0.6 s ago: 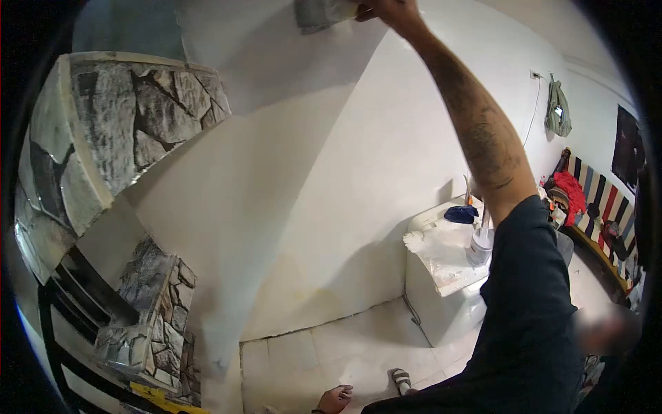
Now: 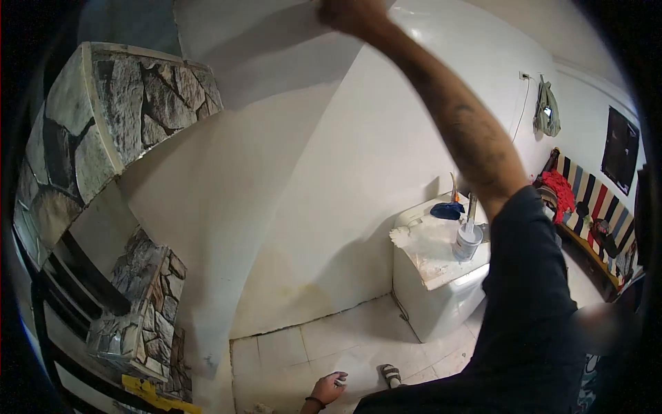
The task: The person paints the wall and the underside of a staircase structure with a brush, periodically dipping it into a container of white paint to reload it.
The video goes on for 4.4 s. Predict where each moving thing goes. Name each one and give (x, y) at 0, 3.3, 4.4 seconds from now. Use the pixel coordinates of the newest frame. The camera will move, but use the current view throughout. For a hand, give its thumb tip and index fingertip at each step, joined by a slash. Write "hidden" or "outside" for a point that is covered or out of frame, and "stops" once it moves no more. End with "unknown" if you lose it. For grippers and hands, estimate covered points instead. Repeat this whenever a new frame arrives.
wide paintbrush with yellow handle and red tip: hidden (302, 82) (497, 206)
left hand: (346, 386)/(345, 375) (369, 372)/(370, 360) (476, 259)/(457, 240)
right hand: (321, 0)/outside (381, 119)/(383, 104) (498, 210)/(496, 202)

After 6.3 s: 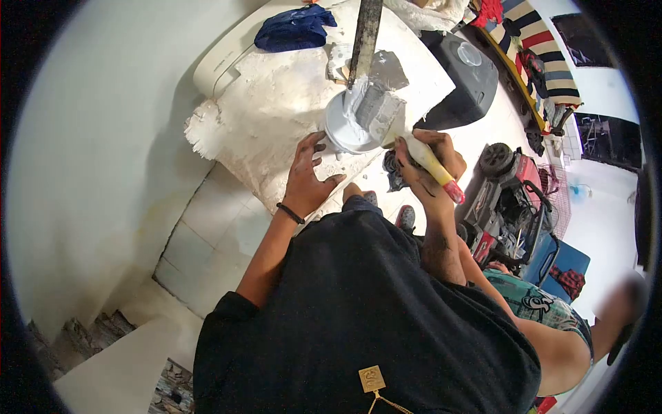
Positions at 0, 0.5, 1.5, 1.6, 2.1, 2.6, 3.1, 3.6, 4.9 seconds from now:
wide paintbrush with yellow handle and red tip: (401, 137) (390, 151) (391, 149) (396, 156) (391, 142) (366, 120) (402, 124) (392, 158) (416, 130)
left hand: (347, 177)/(322, 133) (339, 164)/(321, 121) (341, 175)/(323, 132) (341, 177)/(324, 132) (340, 171)/(322, 128) (338, 165)/(319, 121) (340, 173)/(319, 130) (343, 185)/(325, 140) (355, 214)/(351, 191)
right hand: (396, 142)/(412, 134) (391, 157)/(388, 139) (390, 153)/(404, 143) (390, 159)/(405, 150) (384, 149)/(396, 138) (376, 137)/(374, 117) (396, 124)/(411, 117) (386, 165)/(389, 148) (416, 123)/(417, 117)

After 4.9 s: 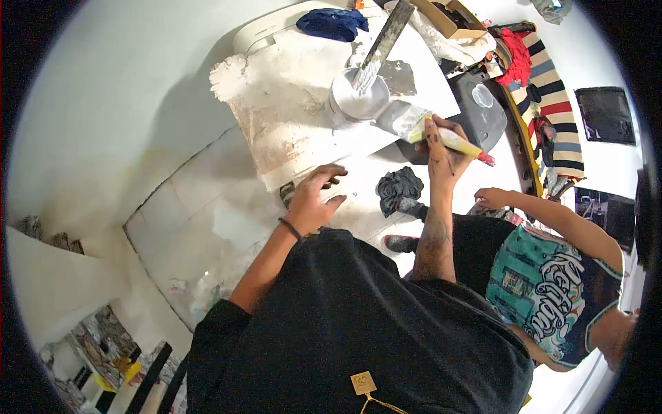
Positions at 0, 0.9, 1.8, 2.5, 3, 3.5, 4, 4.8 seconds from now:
wide paintbrush with yellow handle and red tip: (427, 129) (401, 140) (378, 133) (176, 299) (180, 289) hidden hidden hidden
left hand: (344, 199)/(346, 174) (365, 174)/(370, 155) (239, 317)/(229, 309) outside outside outside outside outside
right hand: (429, 121)/(431, 118) (411, 159)/(391, 145) (380, 164)/(384, 144) (209, 314)/(172, 292) (202, 300)/(179, 283) unknown

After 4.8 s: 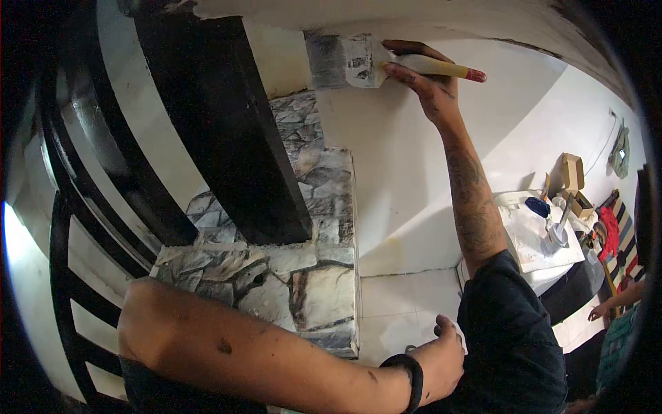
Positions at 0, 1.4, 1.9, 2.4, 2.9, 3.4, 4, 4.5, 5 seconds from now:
wide paintbrush with yellow handle and red tip: (387, 64) (390, 60) (388, 60) (391, 60) (376, 57) (379, 59) (384, 60) (382, 58) (401, 62)

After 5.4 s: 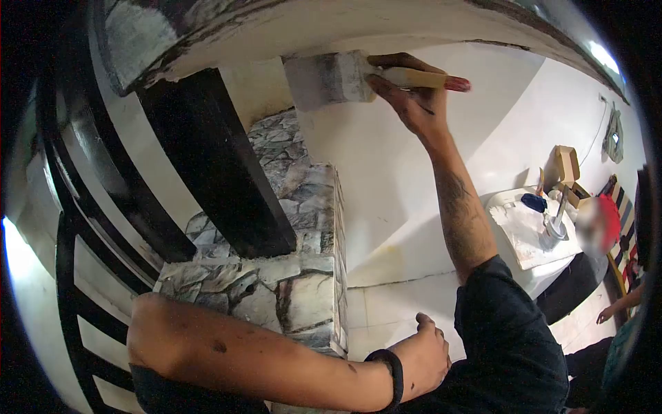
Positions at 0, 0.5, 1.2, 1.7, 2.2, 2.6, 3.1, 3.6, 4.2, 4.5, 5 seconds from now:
wide paintbrush with yellow handle and red tip: (376, 77) (375, 71) (355, 67) (383, 66) (360, 74) (347, 74) (352, 71) (362, 72) (344, 78) (360, 69) (402, 65)
right hand: (365, 80)/(367, 63) (366, 72)/(368, 56) (346, 77)/(348, 60) (379, 75)/(379, 56) (353, 80)/(352, 63) (344, 76)/(341, 58) (348, 74)/(347, 60) (358, 74)/(353, 58) (341, 81)/(340, 62) (356, 71)/(357, 57) (398, 65)/(400, 55)

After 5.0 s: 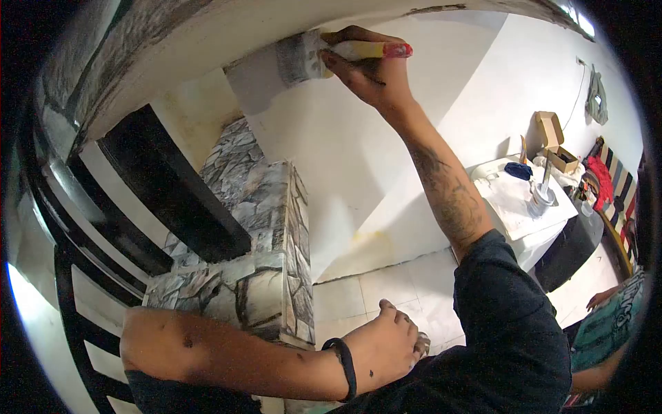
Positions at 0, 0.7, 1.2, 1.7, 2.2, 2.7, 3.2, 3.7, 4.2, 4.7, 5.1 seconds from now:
wide paintbrush with yellow handle and red tip: (329, 53) (422, 162) (416, 160) (299, 116) (270, 105) (274, 87) (314, 66) (378, 52) (416, 47) (438, 45) (453, 44)
right hand: (324, 55)/(327, 44) (431, 159)/(429, 143) (409, 159)/(416, 151) (283, 123)/(304, 116) (262, 117)/(259, 94) (268, 94)/(269, 77) (306, 71)/(312, 58) (365, 56)/(374, 42) (404, 48)/(412, 36) (427, 44)/(435, 34) (442, 43)/(449, 34)

